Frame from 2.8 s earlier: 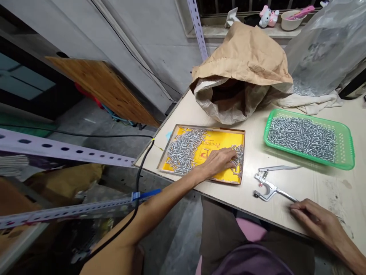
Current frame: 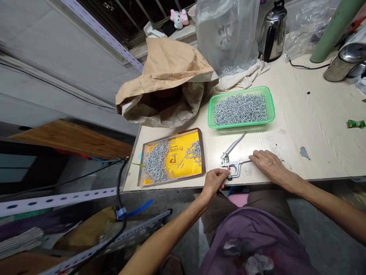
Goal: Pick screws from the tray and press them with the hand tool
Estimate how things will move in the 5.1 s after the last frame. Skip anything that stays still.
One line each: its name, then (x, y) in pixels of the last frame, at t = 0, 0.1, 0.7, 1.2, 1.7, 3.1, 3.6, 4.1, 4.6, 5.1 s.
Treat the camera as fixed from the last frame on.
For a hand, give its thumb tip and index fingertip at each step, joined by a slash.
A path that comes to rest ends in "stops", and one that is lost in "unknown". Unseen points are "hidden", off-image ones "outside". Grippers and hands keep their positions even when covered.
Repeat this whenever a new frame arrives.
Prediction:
silver hand press pliers: (236, 163) (235, 163) (235, 163) (241, 159) (247, 161) (232, 163) (232, 163) (237, 163) stops
small silver screw: hidden hidden hidden hidden hidden hidden (186, 163) (225, 168) (226, 170) (226, 171)
left hand: (231, 170)/(229, 174) (231, 170)/(229, 174) (229, 172)/(229, 175) (242, 166)/(239, 154) (247, 164)/(246, 158) (179, 164)/(182, 165) (185, 164)/(188, 165) (229, 167)/(223, 171) (231, 171)/(224, 174) (231, 174)/(227, 177)
right hand: (257, 160)/(253, 164) (257, 160)/(253, 164) (246, 163)/(237, 144) (248, 160)/(245, 153) (253, 158)/(252, 157) (215, 158)/(211, 160) (233, 134)/(231, 134) (246, 163)/(247, 166) (248, 165)/(247, 167) (246, 166)/(245, 164)

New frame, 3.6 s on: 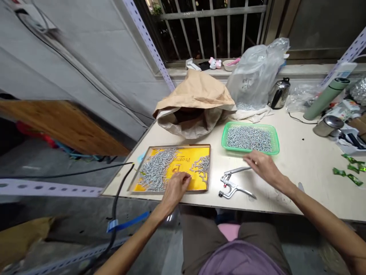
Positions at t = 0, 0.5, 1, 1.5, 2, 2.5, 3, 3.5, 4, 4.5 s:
silver hand press pliers: (234, 186) (238, 187) (237, 188) (237, 188) (237, 189) (245, 187) (251, 188) (248, 185) (233, 192) (235, 194)
small silver screw: (189, 176) (229, 189) (229, 191) (228, 193) (228, 196) hidden hidden hidden hidden hidden
left hand: (189, 177)/(190, 179) (234, 189)/(227, 192) (234, 193)/(226, 196) (232, 197)/(228, 199) (231, 200)/(227, 202) (244, 195)/(247, 177) (249, 193)/(248, 187) (249, 193)/(250, 180) (264, 211)/(260, 195) (264, 220)/(263, 204)
right hand: (245, 158)/(241, 158) (249, 189)/(248, 192) (249, 190)/(248, 193) (248, 191)/(246, 189) (248, 195)/(244, 175) (250, 196)/(248, 180) (254, 193)/(253, 188) (255, 192)/(254, 181) (234, 185)/(232, 185) (222, 189)/(222, 190)

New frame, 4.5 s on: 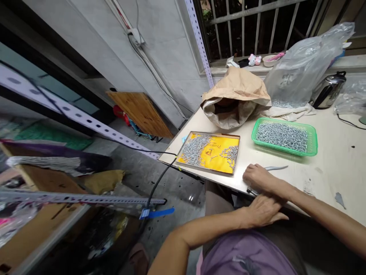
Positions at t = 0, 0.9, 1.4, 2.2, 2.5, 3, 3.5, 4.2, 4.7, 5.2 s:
silver hand press pliers: (259, 186) (263, 183) (262, 184) (266, 185) (266, 184) (268, 184) (278, 186) (282, 184) (266, 184) (263, 183)
left hand: (286, 217)/(287, 203) (213, 157)/(213, 159) (247, 181)/(246, 183) (255, 189)/(247, 190) (255, 189)/(246, 190) (254, 188)/(245, 191) (270, 192)/(277, 176) (276, 185)/(271, 181) (290, 214)/(289, 195) (281, 232)/(283, 219)
right hand: (246, 178)/(246, 179) (263, 133)/(258, 134) (273, 194)/(272, 189) (276, 192)/(273, 194) (271, 195)/(270, 169) (274, 192)/(275, 181) (277, 198)/(277, 180) (281, 184)/(281, 185) (284, 169)/(282, 169) (247, 184)/(248, 187)

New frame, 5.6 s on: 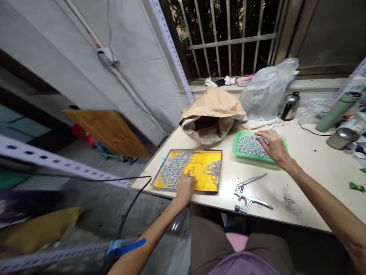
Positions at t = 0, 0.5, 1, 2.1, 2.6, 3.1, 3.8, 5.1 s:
silver hand press pliers: (248, 198) (251, 197) (251, 198) (252, 198) (252, 197) (253, 196) (265, 197) (248, 198)
left hand: (194, 178)/(194, 181) (239, 196)/(234, 198) (245, 205)/(235, 205) (243, 206)/(234, 204) (245, 206)/(234, 206) (243, 195)/(238, 197) (262, 204)/(257, 196) (260, 205)/(267, 203)
right hand: (258, 136)/(254, 135) (261, 205)/(260, 202) (262, 203)/(262, 207) (266, 204)/(262, 208) (259, 208)/(256, 180) (261, 205)/(263, 195) (267, 204)/(267, 200) unknown

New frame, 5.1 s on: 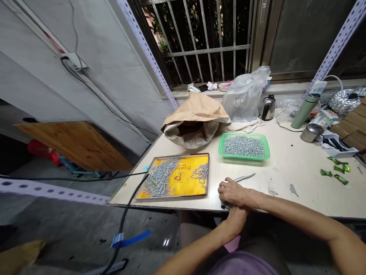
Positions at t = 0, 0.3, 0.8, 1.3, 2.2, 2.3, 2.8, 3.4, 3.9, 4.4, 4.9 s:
silver hand press pliers: (234, 197) (233, 197) (235, 191) (235, 191) (235, 191) (235, 191) (235, 191) (239, 190) (241, 193) stops
small silver screw: hidden hidden hidden hidden hidden hidden hidden (209, 188) (233, 198) stops
left hand: (247, 202)/(253, 199) (248, 203)/(255, 201) (249, 203)/(258, 199) (250, 203)/(258, 199) (247, 202)/(258, 197) (249, 204)/(258, 198) (177, 184)/(175, 188) (207, 189)/(208, 192) (234, 199)/(231, 203) (238, 203)/(230, 208) (239, 203)/(230, 209)

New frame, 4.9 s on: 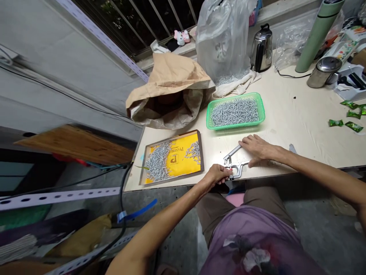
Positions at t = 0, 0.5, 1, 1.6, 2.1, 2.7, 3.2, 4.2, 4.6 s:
silver hand press pliers: (237, 163) (244, 160) (250, 158) (237, 163) (234, 167) stops
left hand: (236, 171)/(228, 178) (244, 167)/(243, 152) (249, 163)/(246, 158) (257, 175)/(257, 161) (244, 191)/(245, 182) (173, 156)/(177, 159) (228, 169)/(226, 173) (230, 174)/(223, 176) (231, 174)/(224, 177)
right hand: (246, 164)/(239, 146) (250, 164)/(246, 154) (253, 160)/(253, 158) (253, 148)/(253, 149) (221, 173)/(225, 175) (231, 120)/(228, 121) (249, 168)/(250, 171) (248, 168)/(249, 171) (247, 173)/(241, 148)

